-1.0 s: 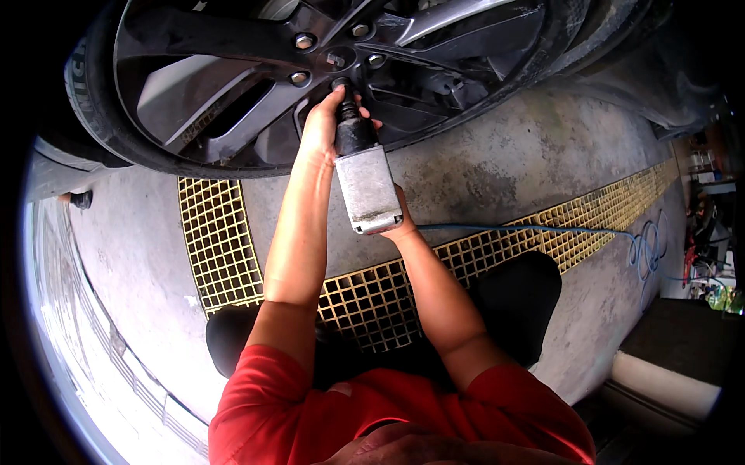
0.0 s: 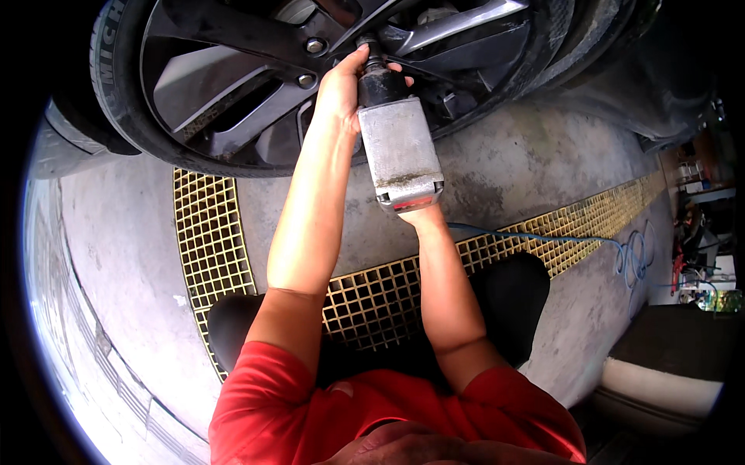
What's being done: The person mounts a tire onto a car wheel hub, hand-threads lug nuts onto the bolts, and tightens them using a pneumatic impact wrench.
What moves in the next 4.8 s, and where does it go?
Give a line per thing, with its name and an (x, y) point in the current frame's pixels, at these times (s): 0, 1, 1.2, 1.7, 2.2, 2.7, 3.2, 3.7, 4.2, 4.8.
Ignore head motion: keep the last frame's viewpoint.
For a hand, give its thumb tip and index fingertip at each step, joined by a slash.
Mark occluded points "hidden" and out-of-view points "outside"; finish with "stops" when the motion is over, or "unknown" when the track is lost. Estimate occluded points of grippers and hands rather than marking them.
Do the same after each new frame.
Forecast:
silver and black pneumatic impact wrench: (392, 130) (347, 156) (342, 140) (343, 137) (395, 170) (397, 163) (404, 159) (385, 181) (341, 172) (332, 173)
left hand: (359, 49)/(389, 59) (311, 72)/(347, 76) (310, 57)/(338, 66) (309, 54)/(340, 62) (372, 92)/(395, 108) (373, 90)/(398, 102) (380, 86)/(396, 99) (364, 107)/(382, 119) (311, 104)/(335, 112) (312, 99)/(329, 109)
right hand: (382, 166)/(382, 149) (355, 182)/(352, 162) (357, 164)/(346, 152) (324, 182)/(338, 148) (381, 196)/(380, 182) (390, 189)/(390, 173) (382, 188)/(387, 169) (379, 202)/(379, 187) (349, 192)/(347, 170) (329, 196)/(333, 171)

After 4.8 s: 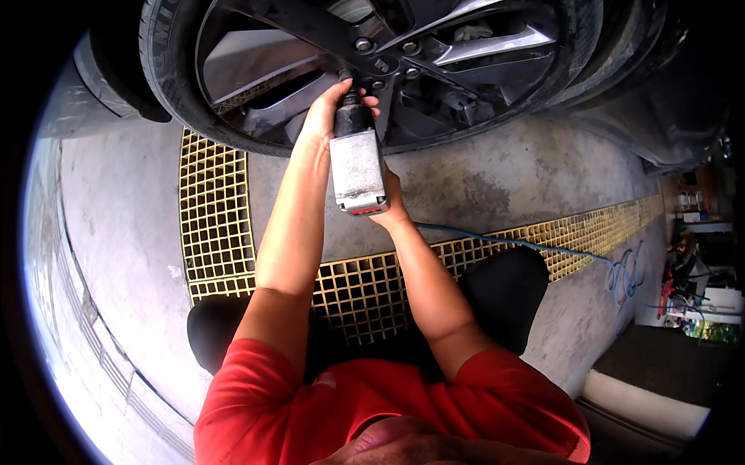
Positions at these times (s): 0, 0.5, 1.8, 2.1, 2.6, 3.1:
silver and black pneumatic impact wrench: (356, 155) (390, 212) hidden hidden hidden hidden
blue air hose: (585, 255) (585, 255) (687, 295) hidden hidden hidden
left hand: (347, 80)/(361, 92) (400, 121)/(423, 142) (697, 348)/(693, 328) unknown
right hand: (350, 177)/(356, 153) (387, 211)/(381, 202) unknown

